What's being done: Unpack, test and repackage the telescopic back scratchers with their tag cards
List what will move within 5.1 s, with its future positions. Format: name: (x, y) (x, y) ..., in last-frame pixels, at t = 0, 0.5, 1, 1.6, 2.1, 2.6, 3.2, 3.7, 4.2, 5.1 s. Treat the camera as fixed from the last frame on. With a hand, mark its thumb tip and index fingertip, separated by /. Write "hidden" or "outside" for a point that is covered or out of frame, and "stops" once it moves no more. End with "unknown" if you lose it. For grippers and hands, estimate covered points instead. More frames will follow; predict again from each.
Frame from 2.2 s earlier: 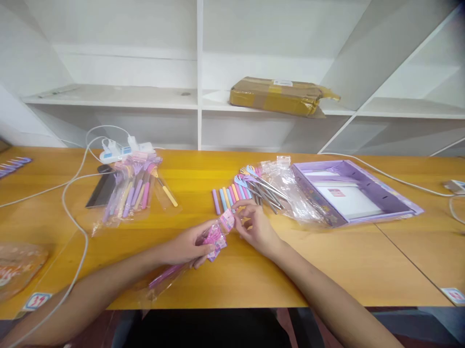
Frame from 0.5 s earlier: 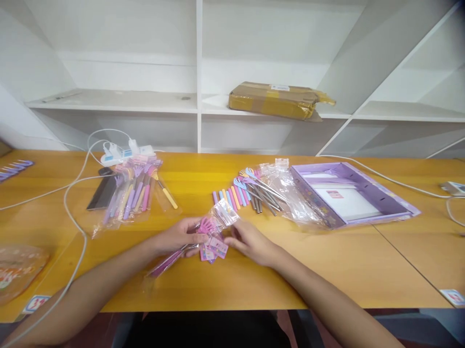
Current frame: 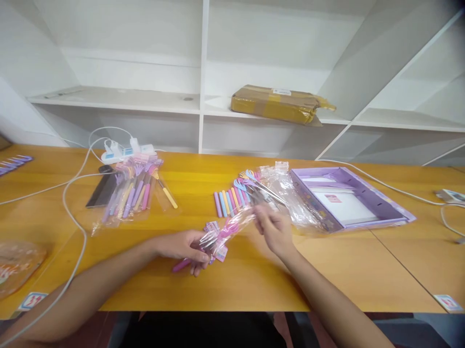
pink telescopic back scratcher: (209, 243) (226, 231) (220, 224) (236, 253) (253, 266) (260, 219) (264, 192) stops
yellow telescopic back scratcher: (163, 188) (163, 188) (163, 188) (163, 188) (163, 188) (163, 188) (163, 188) (163, 188) (173, 195) (176, 254)
pink handle grip: (185, 262) (205, 241) (198, 236) (206, 243) (212, 248) (192, 203) (213, 203) stops
yellow handle grip: (170, 198) (170, 198) (170, 198) (170, 198) (170, 198) (170, 198) (170, 198) (170, 198) (165, 215) (149, 267)
clear plastic sleeve: (230, 228) (260, 210) (296, 194) (297, 200) stops
clear plastic sleeve: (164, 191) (164, 191) (164, 191) (164, 191) (164, 191) (164, 191) (164, 191) (164, 191) (174, 193) (176, 254)
pink tag card: hidden hidden hidden hidden hidden hidden hidden hidden (191, 175) (218, 225)
left hand: (214, 260)/(217, 259) (215, 256)/(218, 258) (211, 233)/(204, 247) (214, 248)/(208, 248) (200, 234)/(197, 241) (195, 209)/(192, 201) (173, 190)/(173, 187) (171, 193)/(159, 182) (172, 197)/(174, 194) (213, 242)/(219, 224)
right hand: (257, 207)/(260, 227) (287, 192)/(283, 199) (289, 178)/(291, 179) (209, 246)/(221, 261) (228, 253)/(245, 269) unknown

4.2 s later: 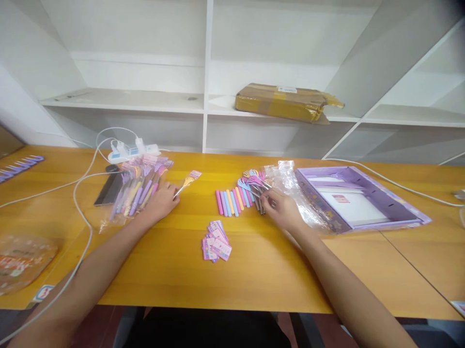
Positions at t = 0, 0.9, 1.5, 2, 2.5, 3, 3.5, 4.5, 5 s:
yellow telescopic back scratcher: (177, 194) (180, 252) (181, 245) (180, 248) (207, 226) (205, 224) (207, 214) (231, 249) (247, 264)
yellow handle grip: (169, 213) (155, 264) (159, 256) (155, 260) hidden hidden hidden hidden hidden
clear plastic sleeve: (178, 192) (180, 253) (179, 248) (184, 246) (235, 221) (334, 175) (302, 194) (307, 198) (307, 198)
pink tag card: (195, 175) (222, 224) (233, 210) (225, 225) (218, 240) stops
left hand: (176, 197)/(177, 194) (217, 242)/(223, 224) (212, 234)/(216, 220) (216, 242)/(213, 228) (208, 238)/(206, 237) (207, 238)/(204, 238) (208, 223)/(211, 222) (209, 243)/(213, 232) (211, 247)/(208, 249)
right hand: (264, 197)/(262, 201) (225, 222)/(229, 207) (239, 206)/(238, 211) (224, 220)/(221, 221) (273, 206)/(252, 198) (323, 169)/(320, 170) (293, 170)/(294, 165) (219, 235)/(233, 256) (234, 254)/(252, 274)

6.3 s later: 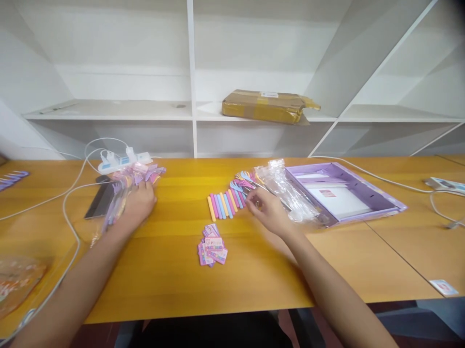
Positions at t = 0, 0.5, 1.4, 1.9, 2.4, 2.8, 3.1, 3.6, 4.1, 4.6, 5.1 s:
pink telescopic back scratcher: (149, 190) (162, 204) (196, 241) (186, 252) (181, 252) (182, 252) (183, 252) (183, 244) (214, 227) (211, 235) (195, 217)
pink handle grip: hidden hidden hidden hidden hidden hidden hidden hidden (196, 236) (195, 240) (188, 228)
clear plastic sleeve: hidden hidden (201, 237) (187, 252) (177, 257) (177, 258) (178, 257) (184, 247) (239, 210) (321, 170) (288, 191)
pink tag card: hidden hidden (238, 215) (229, 229) (217, 227) (218, 226) (220, 230) (215, 243) stops
right hand: (250, 202)/(249, 204) (246, 205)/(246, 206) (227, 216)/(228, 206) (221, 229)/(220, 214) (230, 222)/(225, 224) (226, 224)/(224, 224) (228, 223)/(226, 227) (218, 239)/(218, 232) (259, 198)/(252, 205) (303, 179)/(302, 184) (272, 173)/(278, 165)

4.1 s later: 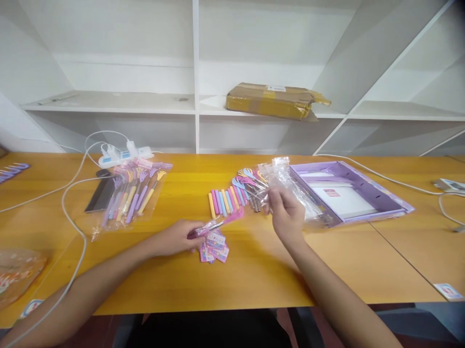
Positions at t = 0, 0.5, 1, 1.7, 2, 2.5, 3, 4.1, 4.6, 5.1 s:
pink telescopic back scratcher: (215, 225) (214, 233) (200, 214) (234, 247) (254, 242) (249, 250) (268, 285) (329, 268) (298, 174) (259, 187)
pink handle grip: (196, 233) (190, 238) (181, 226) (212, 246) (213, 242) (222, 250) (225, 282) (184, 256) (204, 197) (205, 198)
clear plastic sleeve: (243, 209) (334, 169) (294, 190) (304, 196) stops
left hand: (208, 241)/(202, 243) (210, 242)/(204, 246) (199, 217)/(201, 225) (212, 246)/(203, 247) (210, 245)/(200, 245) (215, 253)/(207, 252) (219, 284)/(205, 286) (176, 251)/(164, 263) (199, 203)/(196, 189) (156, 195)/(154, 181)
right hand: (263, 196)/(255, 203) (311, 178)/(309, 183) (276, 171)/(283, 163) (221, 239)/(241, 259) (246, 233)/(260, 253) (225, 237)/(240, 261) (242, 267)/(256, 296) (289, 248)/(302, 278) (286, 177)/(299, 183) (258, 188)/(261, 190)

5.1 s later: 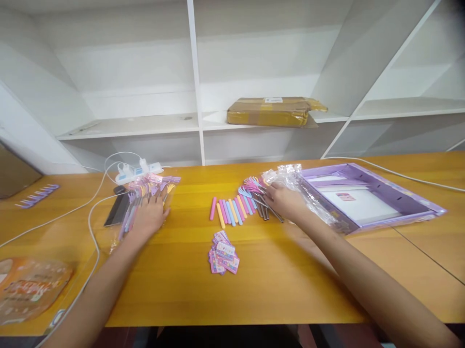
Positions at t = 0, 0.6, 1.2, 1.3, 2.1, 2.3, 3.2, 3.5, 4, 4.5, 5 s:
yellow telescopic back scratcher: (163, 202) (163, 202) (165, 204) (166, 204) (186, 279) (187, 277) (178, 256) (187, 272) (199, 257) (204, 243) (208, 231)
yellow handle grip: hidden hidden hidden hidden (163, 293) (163, 291) (158, 269) (165, 280) hidden hidden hidden
clear plastic sleeve: (163, 203) (163, 203) (166, 203) (167, 202) (187, 278) (188, 276) (183, 254) (189, 272) (230, 243) (341, 151) (306, 200)
pink tag card: hidden hidden (174, 177) (172, 170) (229, 242) (228, 243) (237, 235) (233, 241) (227, 252) stops
left hand: (167, 206)/(165, 194) (169, 205)/(168, 191) (166, 204)/(161, 204) (166, 205)/(164, 207) (221, 259)/(222, 253) (219, 259)/(221, 249) (203, 238)/(201, 227) (213, 281)/(220, 258) (204, 279)/(211, 276) (207, 249)/(211, 261) (206, 236)/(210, 240)
right hand: (265, 195)/(269, 197) (263, 210)/(272, 221) (263, 209)/(272, 220) (263, 209)/(272, 220) (228, 249)/(224, 227) (237, 238)/(232, 239) (240, 225)/(239, 222) (229, 246)/(229, 249) (251, 243)/(249, 235) (341, 137)/(336, 143) (254, 198)/(257, 190)

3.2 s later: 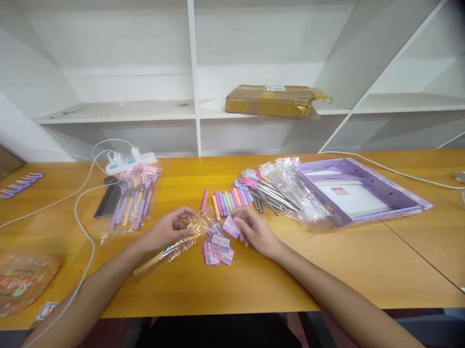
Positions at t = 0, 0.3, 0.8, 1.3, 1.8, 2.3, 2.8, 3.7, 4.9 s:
yellow telescopic back scratcher: (170, 250) (180, 266) (193, 251) (198, 237) (202, 224) (205, 238) (223, 245) (210, 234) (333, 214)
yellow handle grip: (149, 264) (157, 275) hidden hidden hidden hidden hidden (170, 227) (174, 204)
clear plastic sleeve: (176, 247) (182, 265) (226, 237) (348, 142) (304, 194) stops
pink tag card: (232, 227) (228, 233) (222, 243) stops
left hand: (197, 232)/(195, 220) (207, 274)/(214, 251) (198, 273)/(205, 269) (201, 242)/(205, 254) (201, 229)/(205, 233) (194, 229)/(192, 239) (191, 221)/(187, 234) (196, 229)/(191, 241) (182, 202)/(180, 195)
right hand: (235, 218)/(234, 214) (224, 239)/(224, 243) (248, 238)/(246, 229) (346, 127)/(339, 133) (250, 191)/(253, 182) (196, 230)/(210, 250) (214, 231)/(223, 252) (198, 226)/(214, 242) (324, 199)/(351, 220)

